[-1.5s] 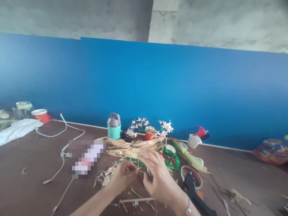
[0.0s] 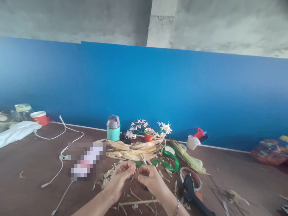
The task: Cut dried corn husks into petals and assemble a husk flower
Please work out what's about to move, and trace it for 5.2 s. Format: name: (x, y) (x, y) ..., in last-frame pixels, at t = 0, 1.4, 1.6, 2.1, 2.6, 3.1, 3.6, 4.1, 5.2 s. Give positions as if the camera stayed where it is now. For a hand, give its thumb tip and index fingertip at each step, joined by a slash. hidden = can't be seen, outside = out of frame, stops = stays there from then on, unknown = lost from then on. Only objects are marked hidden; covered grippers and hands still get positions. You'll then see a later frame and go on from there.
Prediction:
black-handled scissors: (146, 167) (146, 167) (146, 167) (146, 167) (147, 175) (149, 174) (145, 174) hidden (135, 184)
small pale husk flower: hidden (130, 164) (130, 164) (128, 163) (123, 151) (123, 152) (120, 154) (119, 156) (124, 161)
left hand: (136, 168)/(133, 173) (132, 161)/(131, 166) (125, 164)/(127, 159) (124, 164)/(126, 166) (127, 156)/(125, 157) (127, 157)/(125, 159) (126, 156)/(124, 158) (125, 156)/(125, 157) (132, 162)/(131, 164)
right hand: (135, 175)/(137, 180) (155, 151)/(156, 160) (146, 165)/(148, 173) (139, 171)/(142, 175) (152, 173)/(153, 171) (154, 181)/(151, 176) (147, 179)/(142, 169) (126, 191)/(126, 181) (125, 181)/(128, 171)

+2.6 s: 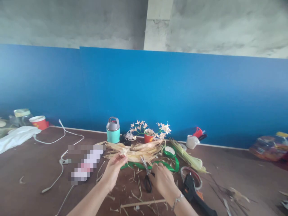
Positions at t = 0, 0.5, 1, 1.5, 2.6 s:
black-handled scissors: (148, 174) (149, 173) (145, 171) (132, 182) (135, 180)
small pale husk flower: (124, 152) (123, 154) (121, 156) (120, 158) (125, 162)
left hand: (127, 158)/(126, 159) (128, 159)/(126, 161) (127, 157)/(125, 160) (125, 158)/(125, 159) (132, 164)/(131, 165)
right hand: (153, 174)/(154, 172) (155, 182)/(153, 177) (148, 180)/(143, 170) (127, 192)/(128, 182) (126, 183)/(129, 172)

